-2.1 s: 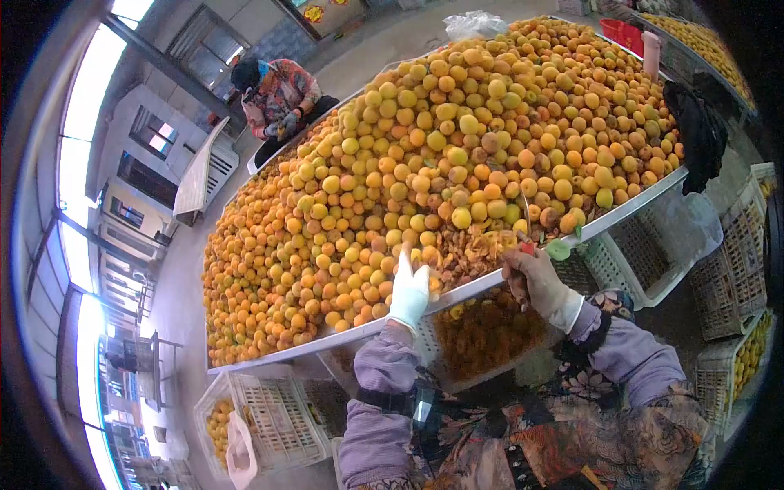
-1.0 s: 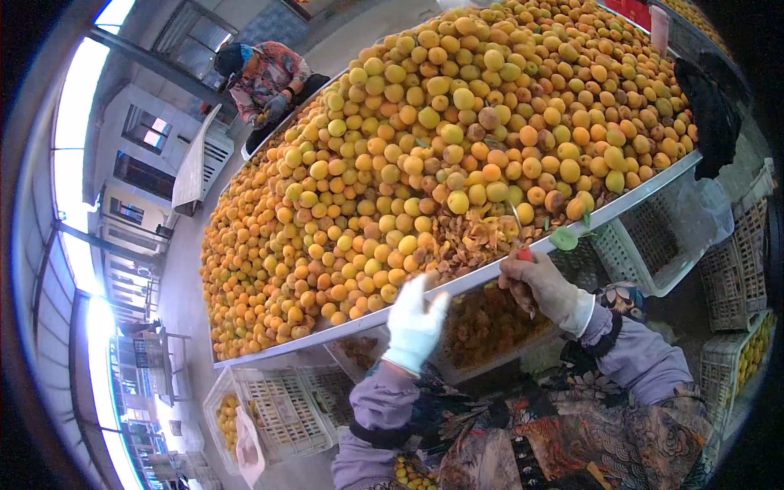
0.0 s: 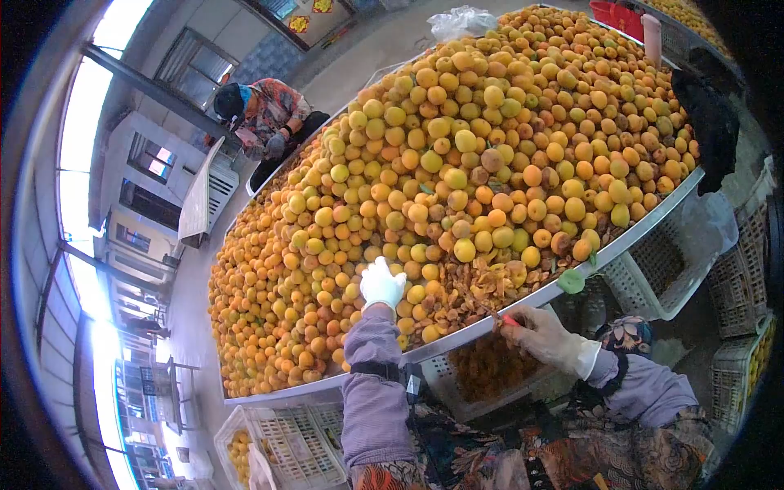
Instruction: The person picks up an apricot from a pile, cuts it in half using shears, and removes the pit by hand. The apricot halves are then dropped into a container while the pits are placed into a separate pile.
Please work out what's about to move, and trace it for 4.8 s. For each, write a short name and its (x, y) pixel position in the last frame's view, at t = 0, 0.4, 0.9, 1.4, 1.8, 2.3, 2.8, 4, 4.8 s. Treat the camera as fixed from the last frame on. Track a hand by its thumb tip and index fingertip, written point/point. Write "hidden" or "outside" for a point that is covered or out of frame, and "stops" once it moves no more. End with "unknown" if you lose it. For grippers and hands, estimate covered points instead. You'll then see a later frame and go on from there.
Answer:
red-handled metal shears: (506, 318) (506, 306) (478, 392) (481, 410) (483, 407) (483, 410) (481, 409) stops
orange apricot: hidden (379, 293) (434, 374) (445, 394) (449, 394) (451, 395) (453, 392) (456, 395) (461, 393)
left hand: (403, 275)/(383, 263) (369, 298)/(370, 282) (413, 389)/(431, 360) (443, 409)/(437, 377) (444, 407)/(443, 377) (446, 405)/(447, 379) (447, 404)/(447, 375) (450, 410)/(454, 381) (450, 400)/(457, 376)
right hand: (503, 330)/(502, 324) (504, 316)/(499, 320) (482, 400)/(479, 403) (482, 421)/(482, 421) (486, 417)/(488, 418) (485, 417)/(487, 424) (484, 416)/(486, 425) (474, 420)/(479, 433) (481, 416)/(488, 433)

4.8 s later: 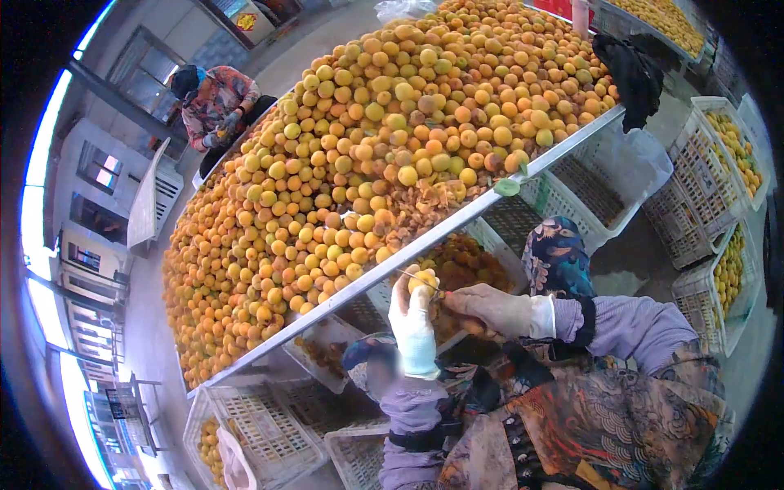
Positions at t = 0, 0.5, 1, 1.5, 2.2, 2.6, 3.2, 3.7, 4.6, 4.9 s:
red-handled metal shears: (442, 294) (445, 293) (444, 292) (450, 290) (443, 254) (440, 253) (458, 243) (463, 219) (507, 194) (505, 197)
orange apricot: (424, 283) (425, 278) (426, 277) (434, 278) (441, 281) (429, 277) (427, 298) (432, 302) (461, 281) (467, 279)
left hand: (414, 287)/(416, 270) (415, 281)/(431, 272) (415, 276)/(430, 269) (412, 274)/(446, 271) (443, 283)/(427, 273) (426, 278)/(428, 274) (401, 288)/(439, 286) (405, 291)/(437, 282) (459, 271)/(464, 262) (444, 263)/(466, 261)
right hand: (449, 297)/(461, 321) (447, 298)/(449, 318) (448, 294)/(449, 321) (459, 292)/(451, 326) (441, 260)/(439, 266) (428, 262)/(432, 267) (444, 254)/(443, 258) (450, 232)/(446, 241) (488, 196)/(486, 236) (485, 200)/(492, 240)

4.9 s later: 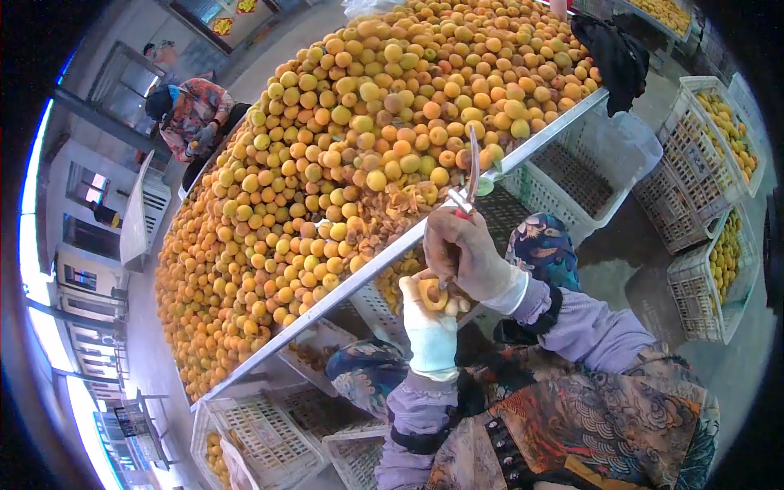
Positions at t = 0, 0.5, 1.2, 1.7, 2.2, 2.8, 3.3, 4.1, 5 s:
red-handled metal shears: (463, 211) (461, 201) (449, 215) (417, 240) (441, 185) (440, 182) (427, 200) (426, 199) (438, 204)
left hand: (407, 279)/(431, 275) (441, 280)/(437, 273) (430, 283)/(434, 287) (417, 287)/(437, 282) (410, 277)/(433, 269) (398, 274)/(390, 261) (293, 247)/(280, 241) (294, 210)/(283, 208) (259, 179)/(243, 177)
right hand: (440, 217)/(451, 257) (440, 204)/(449, 230) (429, 219)/(435, 243) (390, 258)/(409, 274) (422, 184)/(429, 219) (423, 191)/(429, 201) (422, 208)/(417, 218) (422, 207)/(417, 221) (432, 215)/(426, 219)

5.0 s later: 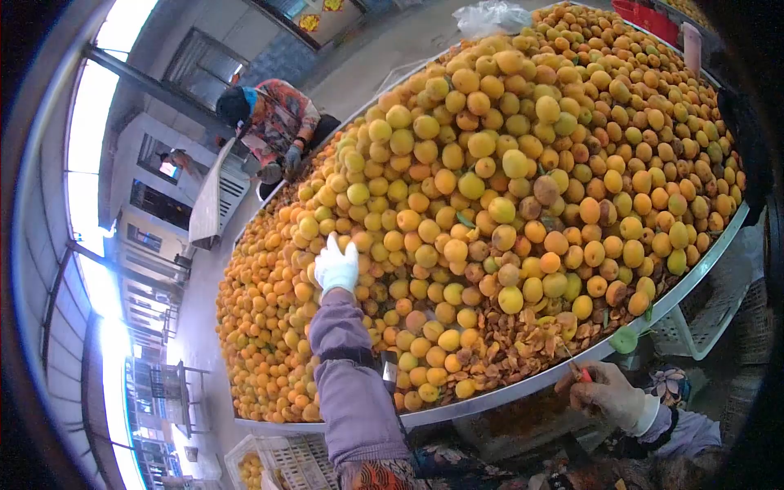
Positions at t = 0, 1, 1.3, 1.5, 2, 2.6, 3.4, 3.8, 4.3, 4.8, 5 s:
red-handled metal shears: (582, 374) (556, 375) (535, 432) (532, 461) (531, 480) (533, 478) (527, 477) (524, 477) (523, 487) (518, 476) (522, 468)
yellow apricot: (343, 245) (401, 325) (457, 412) (487, 443) (497, 475) (504, 471) (516, 453) (510, 462) (507, 445) (502, 451) (510, 449)
left hand: (353, 244)/(331, 234) (417, 331)/(391, 311) (445, 426)/(450, 391) (474, 460)/(477, 422) (487, 489)/(497, 448) (494, 480)/(502, 447) (508, 463)/(519, 435) (513, 478)/(511, 441) (500, 456)/(510, 428) (502, 458)/(510, 438) (495, 455)/(519, 437)
right hand: (573, 390)/(564, 386) (551, 388)/(553, 375) (533, 446)/(525, 444) (531, 472)/(522, 470) outside/(533, 487) (528, 489)/outside (528, 482)/(518, 485) outside outside (523, 480)/outside (520, 474)/(514, 484)

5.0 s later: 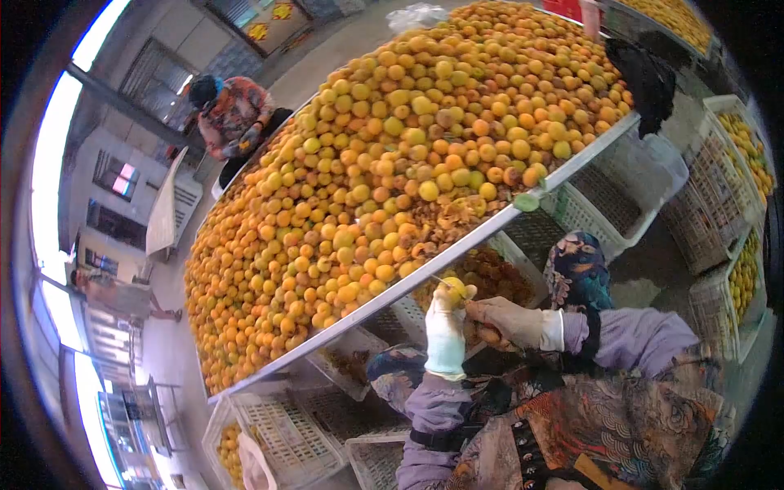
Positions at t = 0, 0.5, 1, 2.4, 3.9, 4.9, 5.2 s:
red-handled metal shears: (467, 303) (471, 305) (470, 303) (480, 245) (480, 263) (508, 245) (506, 261)
yellow apricot: (452, 292) (456, 290) (458, 285) (470, 274) (443, 310) (505, 331) (507, 330)
left hand: (438, 293)/(457, 284) (438, 289)/(466, 285) (437, 283)/(467, 283) (481, 271)/(466, 266) (413, 305)/(450, 294) (482, 302)/(518, 314) (490, 306)/(527, 328)
right hand: (466, 305)/(469, 331) (469, 311)/(470, 328) (472, 303)/(474, 330) (471, 253)/(465, 259) (473, 276)/(475, 274) (488, 268)/(504, 291) (484, 291)/(500, 304)

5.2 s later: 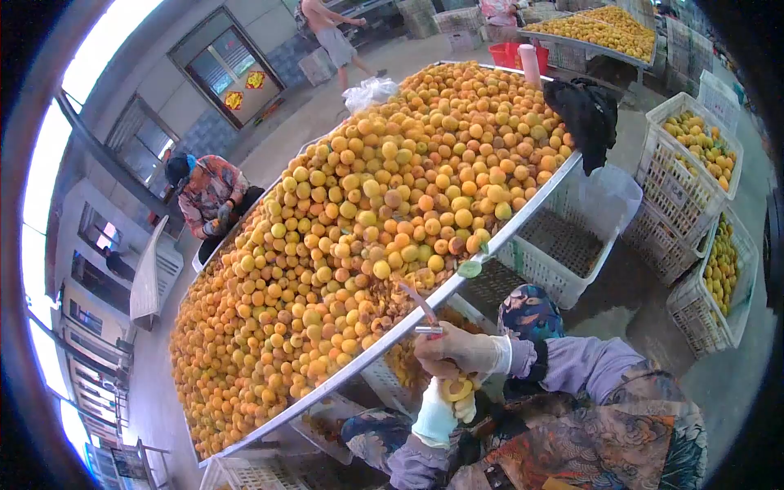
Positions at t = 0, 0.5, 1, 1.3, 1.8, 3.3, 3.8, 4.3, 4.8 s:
red-handled metal shears: (434, 331) (454, 307) (449, 304) (440, 295) (419, 248) (409, 295) (402, 328) (406, 359) (423, 304)
yellow apricot: (457, 387) (455, 383) (451, 378) (438, 369) (389, 336) hidden hidden hidden hidden
yellow-orange apricot: hidden hidden hidden hidden hidden (301, 309) (351, 344) (374, 365) (420, 376)
left hand: (437, 368)/(476, 383) (431, 367)/(463, 379) (430, 365)/(449, 373) (427, 357)/(437, 353) (396, 328)/(393, 323) (308, 308)/(294, 300) (336, 358)/(348, 333) (366, 381)/(366, 350) (411, 393)/(418, 356)
right hand: (415, 358)/(434, 368) (440, 312)/(454, 340) (432, 309)/(439, 332) (424, 295)/(430, 316) (406, 247)/(409, 265) (403, 305)/(409, 305) (402, 333)/(403, 350) (408, 365)/(413, 384) (404, 313)/(402, 336)

